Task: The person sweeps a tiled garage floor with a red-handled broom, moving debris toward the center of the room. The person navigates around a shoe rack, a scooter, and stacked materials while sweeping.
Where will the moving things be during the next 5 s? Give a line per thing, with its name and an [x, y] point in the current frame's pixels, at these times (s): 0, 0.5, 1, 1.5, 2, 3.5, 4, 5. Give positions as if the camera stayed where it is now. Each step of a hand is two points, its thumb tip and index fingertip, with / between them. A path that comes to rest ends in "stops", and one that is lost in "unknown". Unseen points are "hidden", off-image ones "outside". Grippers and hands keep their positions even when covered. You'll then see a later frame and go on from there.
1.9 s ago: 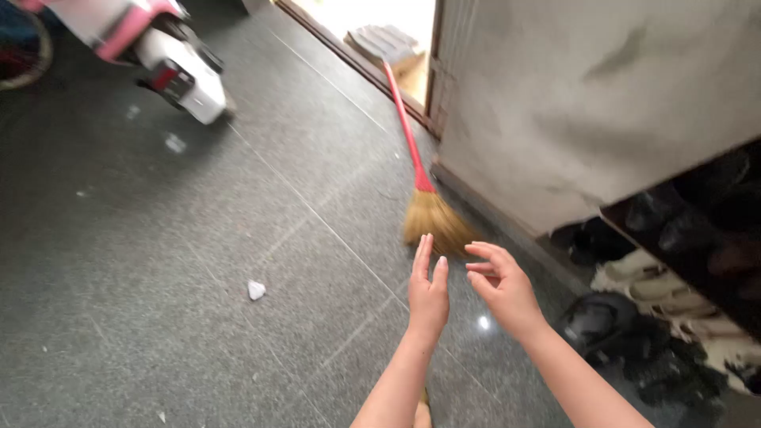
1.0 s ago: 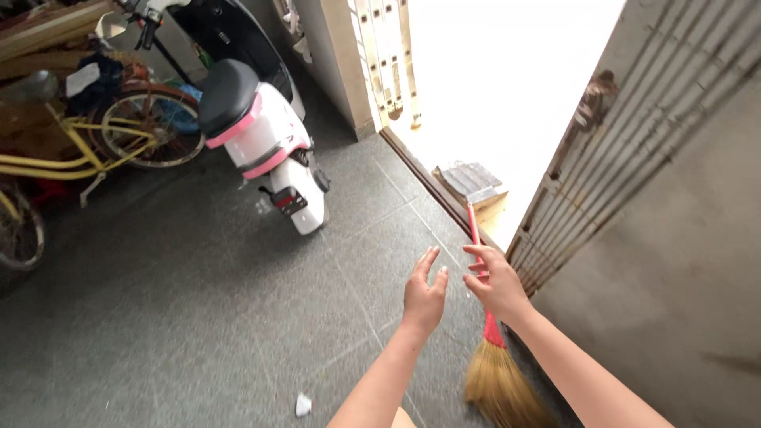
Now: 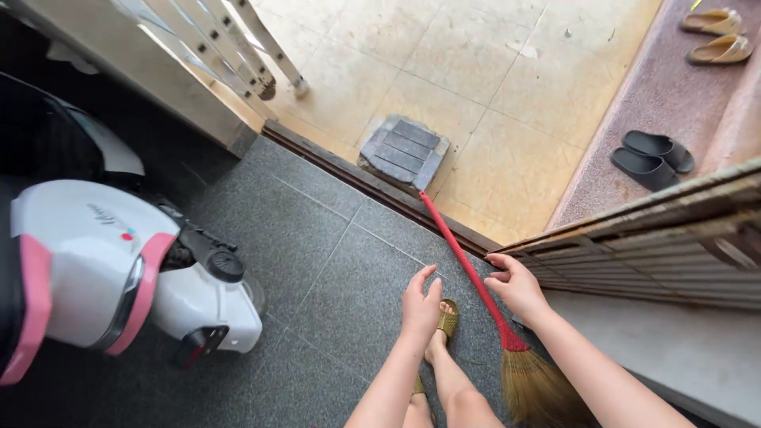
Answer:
red-handled straw broom: [496, 314] [496, 314] [475, 283] [478, 294] [494, 318] outside outside outside
left hand: [437, 283]/[434, 267] [440, 253]/[437, 246] [436, 250]/[436, 246] [439, 252]/[427, 245] [450, 260]/[443, 256] outside outside outside
right hand: [485, 282]/[488, 257] [466, 260]/[470, 250] [451, 251]/[457, 241] [454, 260]/[456, 246] [468, 298]/[473, 283] outside unknown

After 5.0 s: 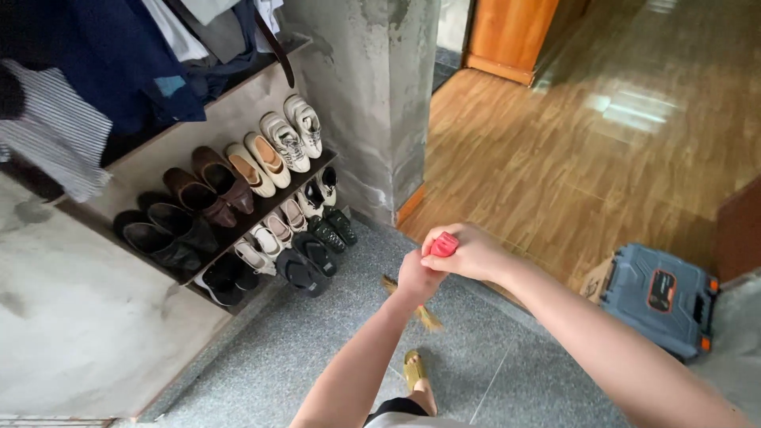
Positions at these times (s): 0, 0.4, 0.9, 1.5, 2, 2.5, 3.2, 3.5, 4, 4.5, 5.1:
red-handled straw broom: [423, 288] [429, 222] [435, 210] [430, 181] [412, 250] [334, 332] [369, 204] [377, 202] [333, 246] [274, 272] [222, 330]
left hand: [445, 266]/[438, 265] [444, 221]/[443, 219] [454, 225]/[450, 222] [451, 184]/[453, 187] [438, 269]/[431, 256] [372, 319]/[363, 314] [387, 210]/[386, 206] [397, 212]/[395, 207] [360, 247]/[353, 243] [316, 256]/[303, 255] [260, 326]/[253, 319]
right hand: [427, 264]/[428, 259] [430, 204]/[429, 197] [447, 211]/[442, 206] [449, 182]/[448, 176] [428, 254]/[424, 250] [364, 305]/[359, 307] [374, 213]/[376, 212] [389, 207]/[387, 205] [351, 226]/[346, 227] [301, 245]/[297, 245] [239, 327]/[235, 327]

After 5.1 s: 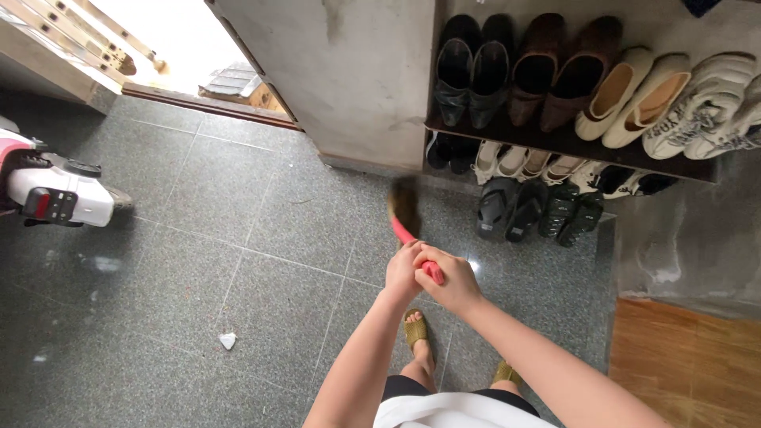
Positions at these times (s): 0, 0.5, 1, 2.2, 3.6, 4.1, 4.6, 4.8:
red-handled straw broom: [408, 239] [415, 211] [429, 203] [325, 165] [274, 151] [294, 144] [417, 167] [425, 170]
left hand: [429, 263]/[432, 250] [459, 226]/[460, 216] [441, 223]/[448, 213] [356, 182]/[353, 172] [315, 165]/[313, 160] [338, 155]/[335, 150] [427, 169]/[429, 170] [431, 176]/[433, 176]
right hand: [418, 271]/[416, 266] [440, 211]/[446, 211] [418, 220]/[419, 217] [340, 191]/[338, 187] [288, 167]/[289, 160] [296, 146]/[297, 145] [397, 148]/[402, 151] [408, 159]/[407, 156]

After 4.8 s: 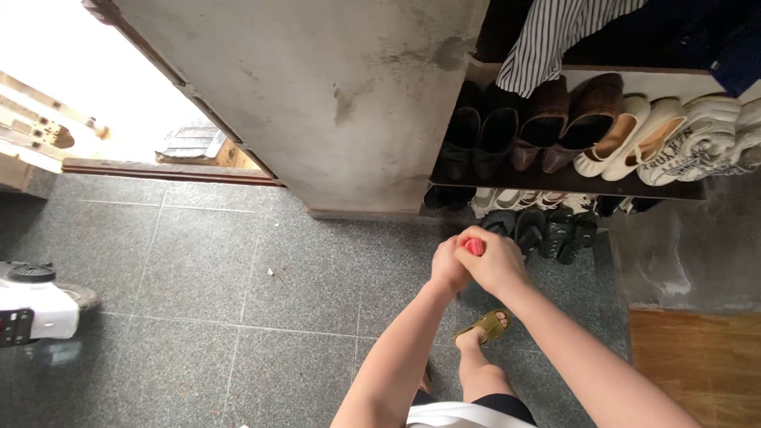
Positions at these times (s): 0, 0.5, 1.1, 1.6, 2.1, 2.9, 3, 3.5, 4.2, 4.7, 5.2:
red-handled straw broom: [471, 253] [337, 254] [281, 264] [306, 287] [390, 293] outside outside outside outside outside outside
left hand: [473, 253]/[472, 252] [374, 255]/[371, 249] [323, 267]/[314, 259] [358, 281]/[349, 270] [435, 303]/[429, 279] outside outside outside outside outside outside
right hand: [459, 251]/[457, 247] [361, 271]/[356, 269] [303, 305]/[301, 301] [347, 309]/[345, 310] [427, 313]/[427, 310] outside outside outside outside outside outside

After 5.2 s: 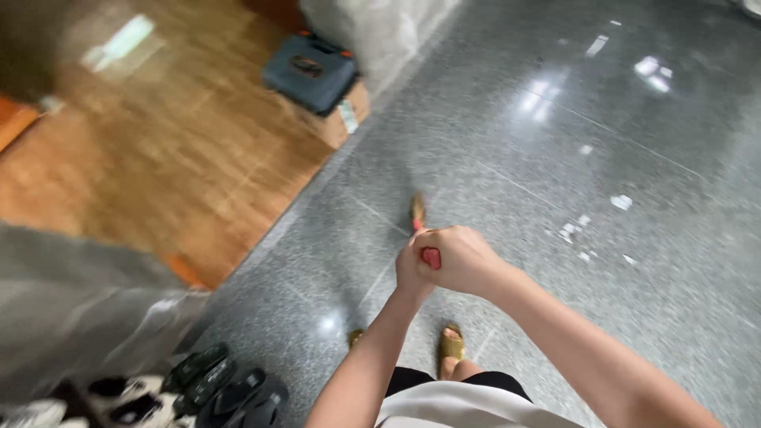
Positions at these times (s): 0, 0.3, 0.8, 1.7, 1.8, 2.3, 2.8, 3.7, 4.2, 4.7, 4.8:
red-handled straw broom: [420, 229] [267, 285] [154, 371] [310, 204] [339, 188] [431, 173] [339, 118] [393, 156] [383, 141] [449, 257] [466, 285]
left hand: [442, 251]/[437, 238] [308, 276]/[307, 272] [217, 334]/[210, 335] [350, 215]/[347, 208] [374, 205]/[373, 199] [433, 193]/[444, 196] [364, 157]/[364, 152] [393, 190]/[406, 184] [386, 183]/[396, 170] [435, 301]/[452, 290] [448, 327]/[463, 318]
right hand: [420, 272]/[424, 262] [283, 306]/[285, 300] [172, 368]/[163, 372] [323, 223]/[324, 216] [348, 214]/[351, 206] [402, 194]/[407, 193] [331, 142]/[338, 138] [364, 169]/[368, 172] [357, 159]/[363, 162] [418, 274]/[420, 276] [431, 298]/[434, 302]

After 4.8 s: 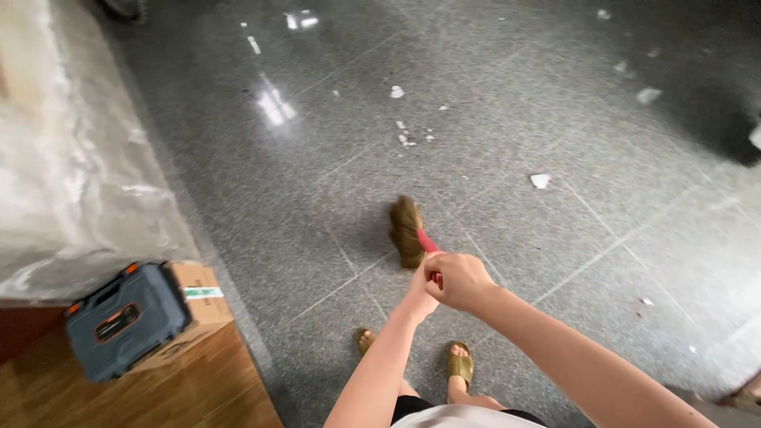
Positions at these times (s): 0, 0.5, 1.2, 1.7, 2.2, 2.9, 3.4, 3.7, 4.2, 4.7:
red-handled straw broom: [426, 245] [492, 263] [234, 418] [266, 423] [417, 370] [518, 376] outside [446, 402] [541, 381] [413, 392]
left hand: [455, 275]/[452, 258] [473, 272]/[481, 271] [296, 397]/[286, 382] [321, 403]/[316, 397] [453, 392]/[446, 366] [499, 391]/[510, 382] [425, 411]/[425, 407] [451, 420]/[459, 424] [479, 401]/[496, 410] [398, 399]/[393, 396]
right hand: [431, 285]/[435, 284] [465, 300]/[473, 300] outside outside [429, 425]/[434, 419] outside outside outside [505, 419]/[505, 423] outside

